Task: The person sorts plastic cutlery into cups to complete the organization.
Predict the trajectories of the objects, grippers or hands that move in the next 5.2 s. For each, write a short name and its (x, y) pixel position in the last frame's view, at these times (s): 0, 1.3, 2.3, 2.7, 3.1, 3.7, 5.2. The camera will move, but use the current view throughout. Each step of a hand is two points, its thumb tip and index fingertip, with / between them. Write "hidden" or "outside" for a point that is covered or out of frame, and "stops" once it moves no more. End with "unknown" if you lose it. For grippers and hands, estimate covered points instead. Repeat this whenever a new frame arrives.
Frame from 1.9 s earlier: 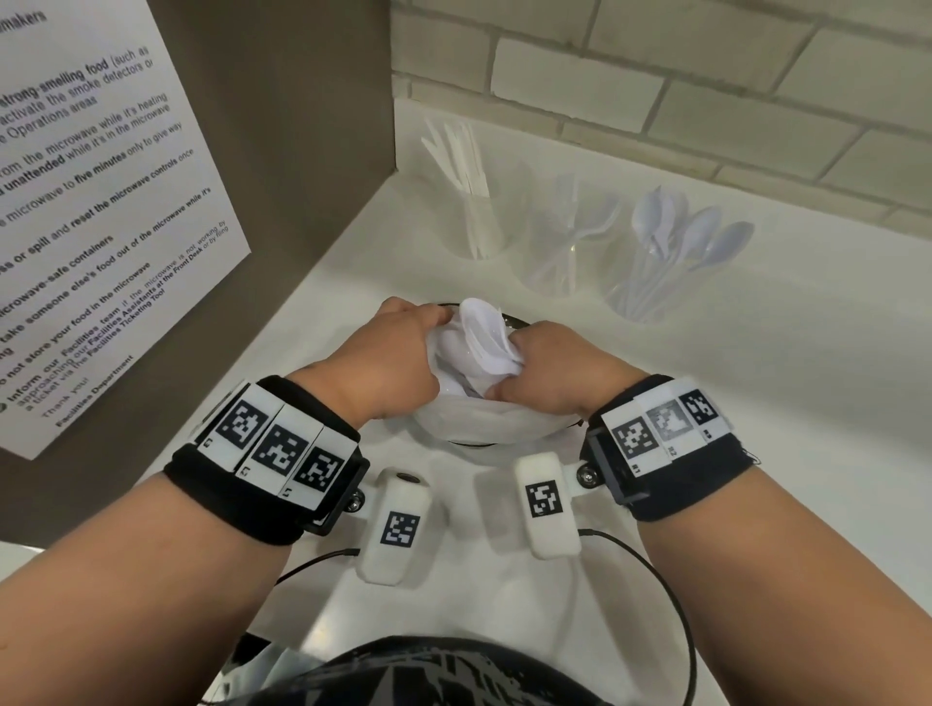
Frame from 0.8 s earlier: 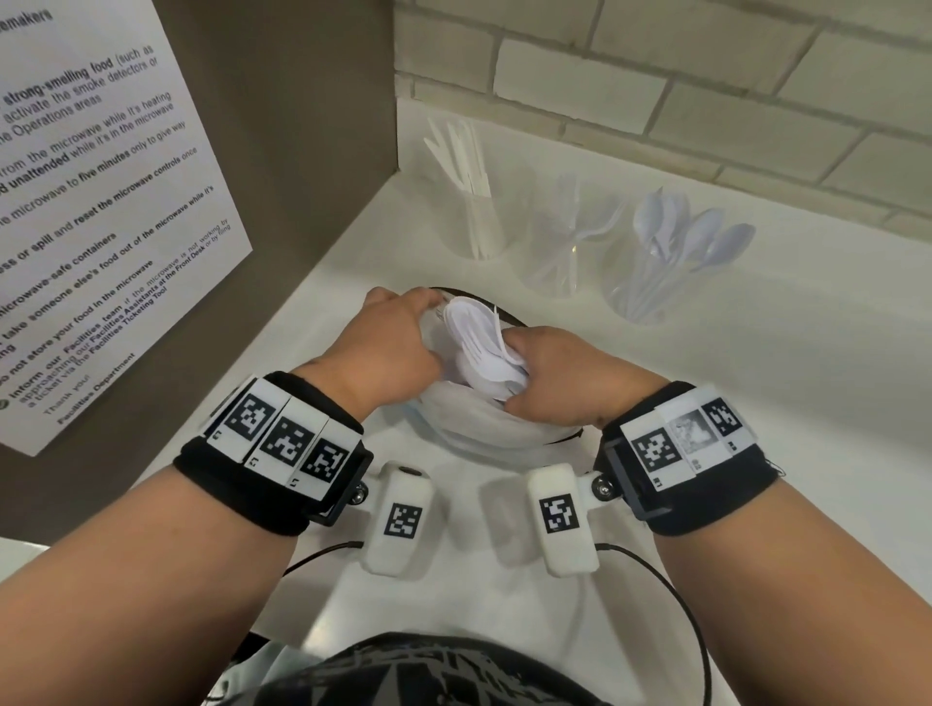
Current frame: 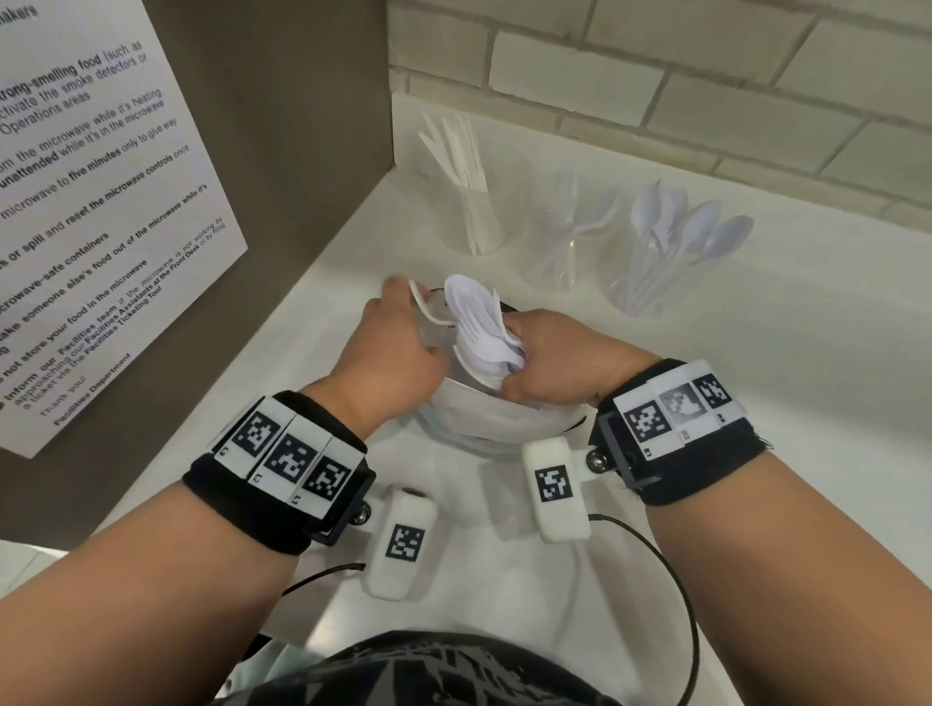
bunch of white plastic cutlery: (482, 332) (611, 146) (504, 195) (497, 218) (491, 232) (584, 151) (465, 206)
clear plastic cutlery bag: (488, 403) (479, 343) stops
left hand: (430, 345)/(429, 286) (460, 218)/(478, 220) (455, 47)/outside (470, 55)/(516, 63) (479, 81)/(476, 34) (482, 311)/(505, 324) (542, 197)/(498, 91)
right hand: (501, 390)/(488, 354) (544, 159)/(564, 118) (457, 259)/(469, 232) (452, 297)/(459, 250) (446, 291)/(450, 257) (532, 136)/(548, 123) (444, 268)/(443, 235)

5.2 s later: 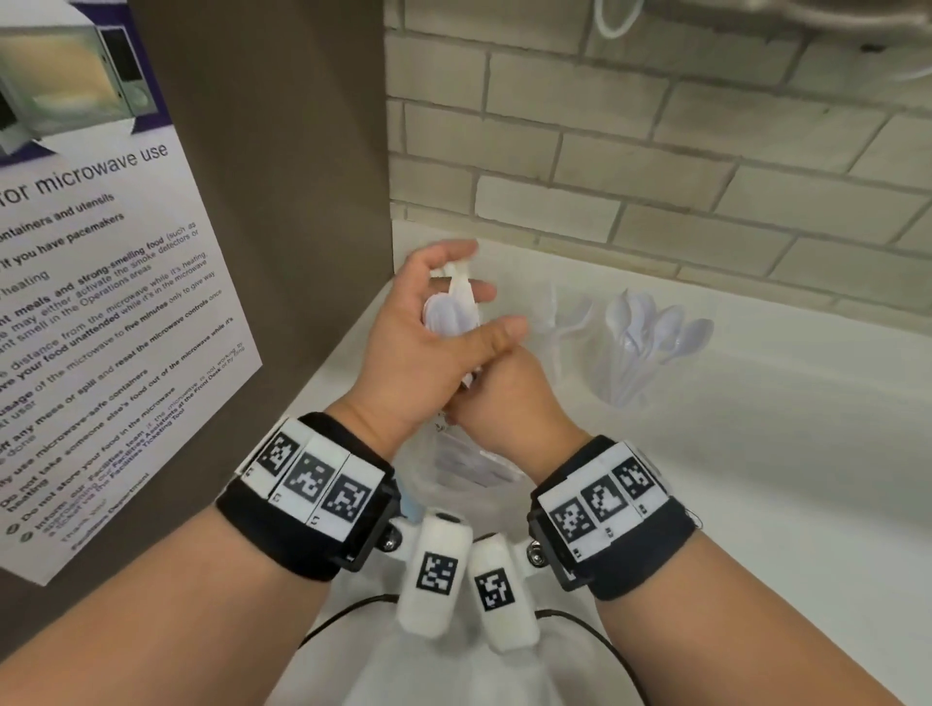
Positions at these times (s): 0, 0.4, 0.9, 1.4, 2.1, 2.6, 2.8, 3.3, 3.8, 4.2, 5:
bunch of white plastic cutlery: (456, 332) (442, 340) (429, 333) (438, 360) (422, 371) (436, 382) (428, 385) (419, 373) (396, 309) (408, 317) (478, 318)
few white plastic knives: hidden hidden hidden (466, 331) (537, 325) (522, 349) (521, 347) (544, 282) (488, 216) (470, 272) hidden
left hand: (520, 330)/(479, 250) (450, 296)/(440, 249) (464, 309)/(475, 311) (476, 343)/(489, 342) (459, 385)/(473, 367) (462, 377)/(497, 368) (459, 384)/(500, 377) (448, 348)/(468, 366) (419, 285)/(435, 300) (433, 293)/(449, 306) (500, 302)/(521, 310)
right hand: (439, 381)/(438, 351) (438, 423)/(449, 407) (426, 403)/(444, 372) (461, 292)/(462, 298) (555, 236)/(522, 259) (484, 287)/(484, 296) (463, 302)/(470, 283) (501, 254)/(501, 253) (476, 216)/(471, 196) (479, 248)/(485, 231) (513, 267)/(505, 262)

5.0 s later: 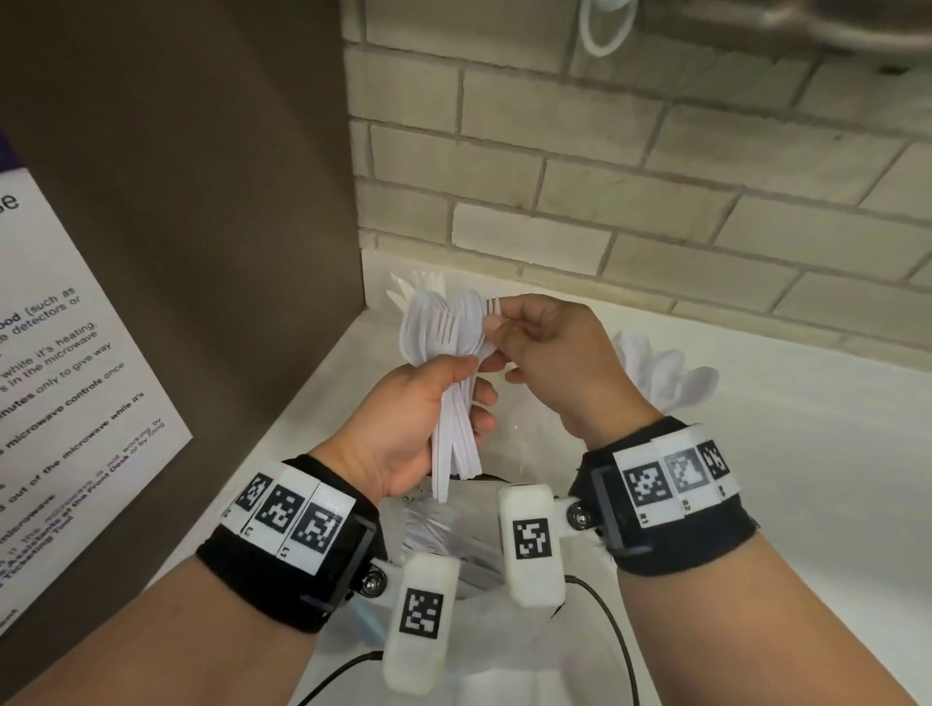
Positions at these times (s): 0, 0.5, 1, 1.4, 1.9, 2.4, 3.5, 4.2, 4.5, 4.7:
bunch of white plastic cutlery: (450, 378) (443, 388) (461, 387) (466, 384) (465, 392) (464, 395) (482, 382) (472, 386) (470, 392) (471, 397)
bunch of white plastic forks: (491, 320) (538, 307) (525, 318) (549, 314) (609, 280) (534, 337) (553, 329) (560, 355) (566, 356) (571, 357)
left hand: (475, 361)/(501, 368) (474, 378)/(502, 381) (501, 367)/(514, 387) (507, 360)/(530, 384) (505, 373)/(531, 387) (481, 345)/(517, 382) (519, 391)/(514, 397) (498, 366)/(525, 380) (493, 377)/(535, 392) (500, 387)/(532, 388)
right hand: (490, 319)/(481, 314) (503, 281)/(514, 260) (502, 304)/(495, 306) (491, 296)/(511, 290) (610, 216)/(607, 229) (482, 341)/(498, 322) (502, 301)/(512, 276) (493, 339)/(528, 320) (506, 348)/(530, 322) (505, 345)/(536, 322)

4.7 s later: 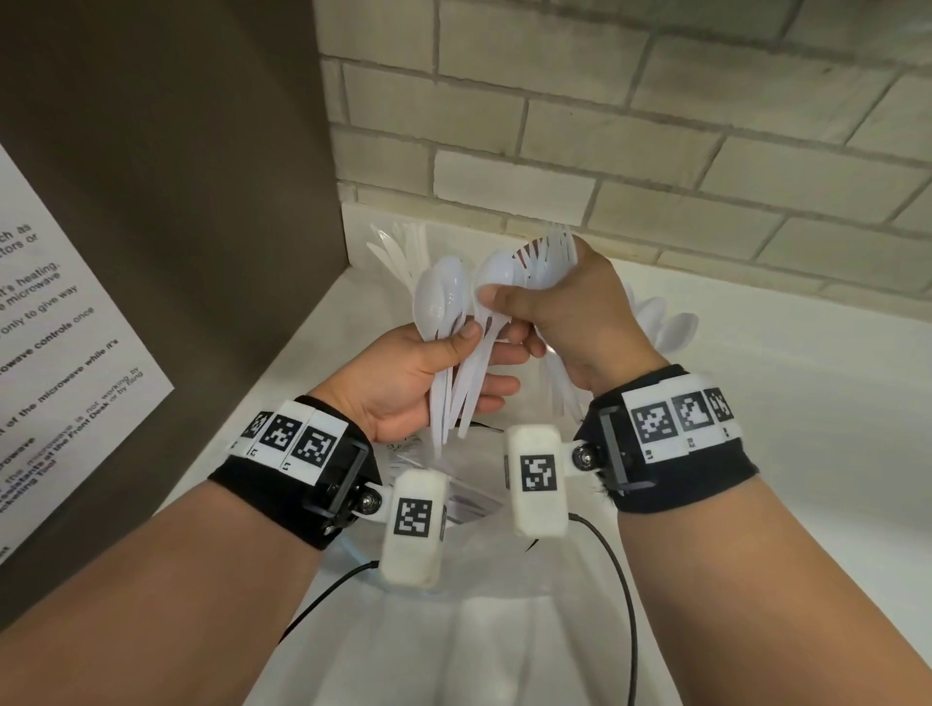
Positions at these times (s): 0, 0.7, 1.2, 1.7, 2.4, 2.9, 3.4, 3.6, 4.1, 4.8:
bunch of white plastic cutlery: (451, 342) (466, 338) (459, 300) (448, 311) (540, 349) (704, 284) (622, 343) (606, 349) stops
bunch of white plastic forks: (549, 298) (554, 302) (602, 219) (521, 327) stops
second bunch of white plastic cutlery: (466, 499) (466, 499) (466, 499) (466, 499) (466, 499) (466, 499) (466, 499) (466, 499) (466, 499) (420, 482)
clear plastic cutlery bag: (466, 518) (466, 518) (466, 518) (466, 518) (466, 518) (466, 518) (466, 518) (466, 518) (453, 519) (436, 520)
left hand: (479, 329)/(512, 332) (492, 335)/(508, 343) (479, 283)/(490, 295) (469, 288)/(478, 304) (591, 393)/(570, 363) (542, 404)/(517, 375) (488, 466)/(469, 458) (469, 460)/(463, 458) (406, 464)/(427, 452) (372, 513)/(426, 393)
right hand: (484, 288)/(515, 266) (499, 287)/(521, 269) (588, 178)/(596, 162) (532, 251)/(545, 240) (503, 330)/(518, 267) (677, 243)/(709, 187) (617, 309)/(626, 290) (606, 305)/(629, 268) (455, 427)/(436, 422) (432, 503)/(450, 446)

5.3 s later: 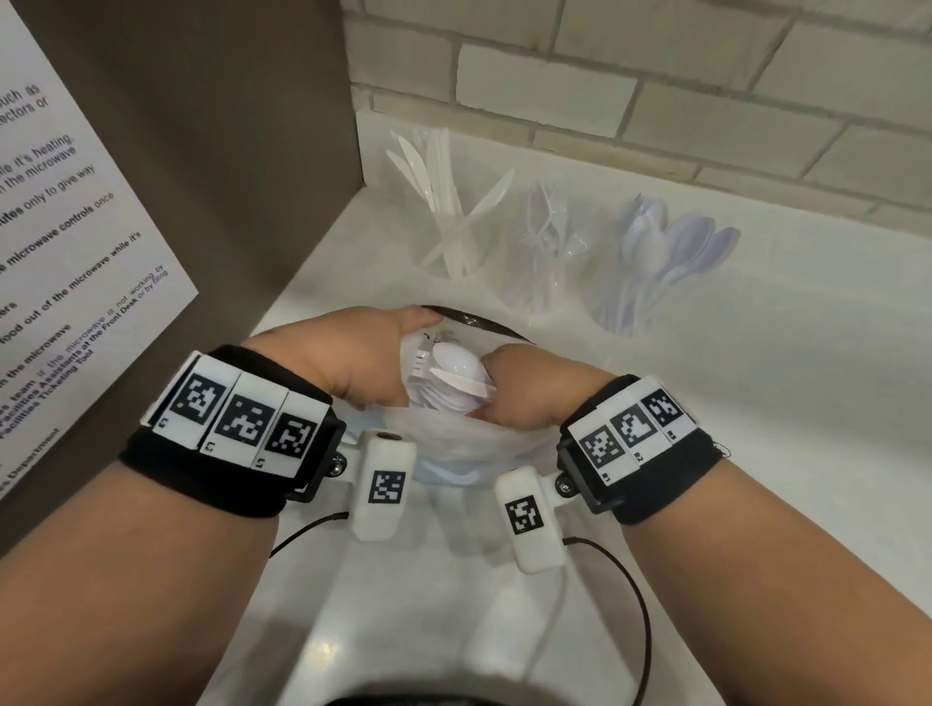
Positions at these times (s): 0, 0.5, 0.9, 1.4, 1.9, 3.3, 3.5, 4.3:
second bunch of white plastic cutlery: (451, 376) (458, 357) (464, 349) (485, 304) (549, 180) (458, 192) (451, 217) (422, 212)
clear plastic cutlery bag: (459, 419) (458, 404) stops
left hand: (406, 414)/(445, 317) (410, 368)/(444, 323) (395, 353)/(435, 313) (409, 375)/(437, 315) (461, 254)/(491, 295) (531, 219)/(453, 89) (512, 221)/(474, 134) (459, 171)/(431, 104)
right hand: (465, 409)/(480, 400) (481, 395)/(483, 394) (461, 385)/(457, 364) (460, 324)/(465, 278) (507, 187)/(516, 165) (424, 315)/(426, 293) (421, 322)/(422, 274) (408, 381)/(389, 288)

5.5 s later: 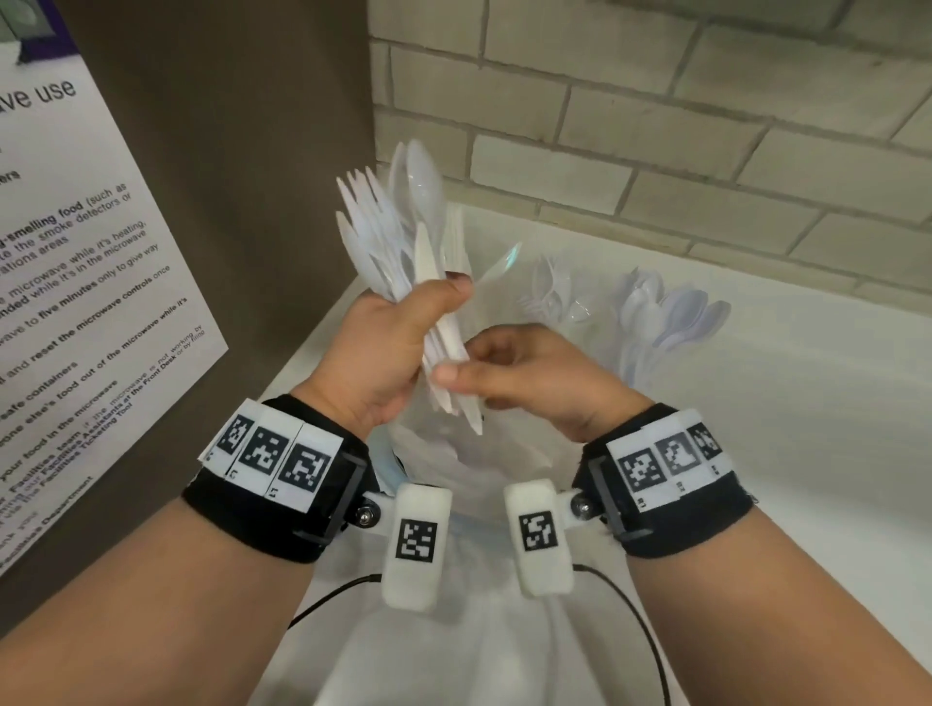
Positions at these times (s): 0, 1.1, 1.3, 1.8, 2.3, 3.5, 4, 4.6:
second bunch of white plastic cutlery: (412, 277) (450, 315) (446, 311) (450, 311) (450, 318) (446, 318) (449, 314) (451, 298)
second few white plastic knives: (446, 329) (558, 263) (551, 261) (561, 258) (588, 253) (515, 273) (583, 243) (564, 222)
left hand: (463, 290)/(476, 289) (498, 321)/(502, 324) (496, 316)/(499, 316) (501, 323)/(495, 316) (493, 307)/(505, 326) (504, 341)/(510, 277) (500, 318)/(494, 318) (498, 304)/(474, 310)
right hand: (430, 376)/(447, 373) (508, 201)/(537, 195) (515, 216)/(512, 215) (526, 204)/(521, 220) (572, 208)/(562, 229) (450, 285)/(460, 281) (541, 215)/(542, 229) (497, 198)/(507, 216)

